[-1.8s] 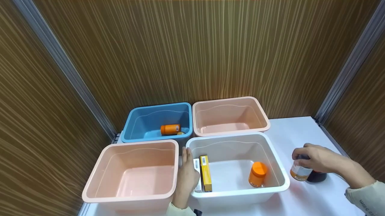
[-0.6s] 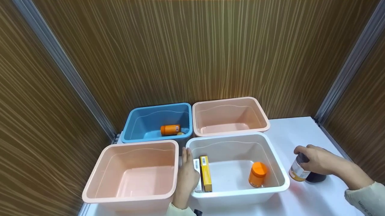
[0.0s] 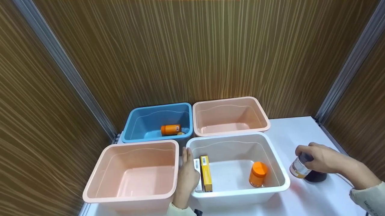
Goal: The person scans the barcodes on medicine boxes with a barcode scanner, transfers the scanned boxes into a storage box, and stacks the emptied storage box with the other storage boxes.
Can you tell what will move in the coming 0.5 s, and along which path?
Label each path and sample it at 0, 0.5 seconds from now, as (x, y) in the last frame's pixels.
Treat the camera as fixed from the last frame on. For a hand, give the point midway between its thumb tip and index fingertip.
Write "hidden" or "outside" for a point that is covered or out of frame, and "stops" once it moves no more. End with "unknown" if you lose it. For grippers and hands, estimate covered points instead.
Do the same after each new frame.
gray-capped medicine bottle: (301, 166) (303, 147)
right hand: (304, 161) (303, 139)

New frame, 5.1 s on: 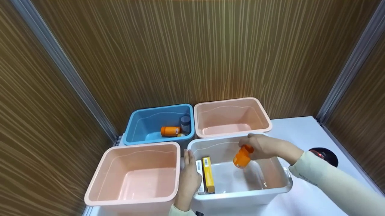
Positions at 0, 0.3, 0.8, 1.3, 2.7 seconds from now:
orange medicine bottle: (243, 157) (246, 151) (267, 143) (289, 139) (302, 155)
right hand: (248, 151) (250, 144) (266, 132) (289, 128) (298, 147)

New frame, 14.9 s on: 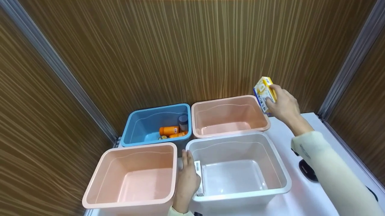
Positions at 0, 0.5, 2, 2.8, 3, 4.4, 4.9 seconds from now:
yellow, white and blue medicine box: hidden (249, 96) (238, 127) stops
red and white medicine box: (199, 176) (199, 176) (199, 176) (199, 176) (199, 176) (217, 161) (227, 149)

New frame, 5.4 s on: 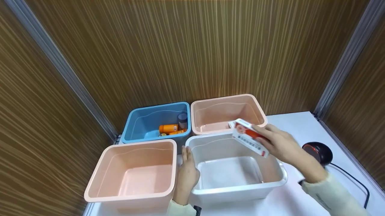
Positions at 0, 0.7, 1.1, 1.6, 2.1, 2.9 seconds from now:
red and white medicine box: (250, 138) (306, 163) (306, 175) (303, 184) (298, 165) (277, 117)
right hand: (258, 132) (319, 155) (320, 169) (314, 176) (313, 160) (291, 114)

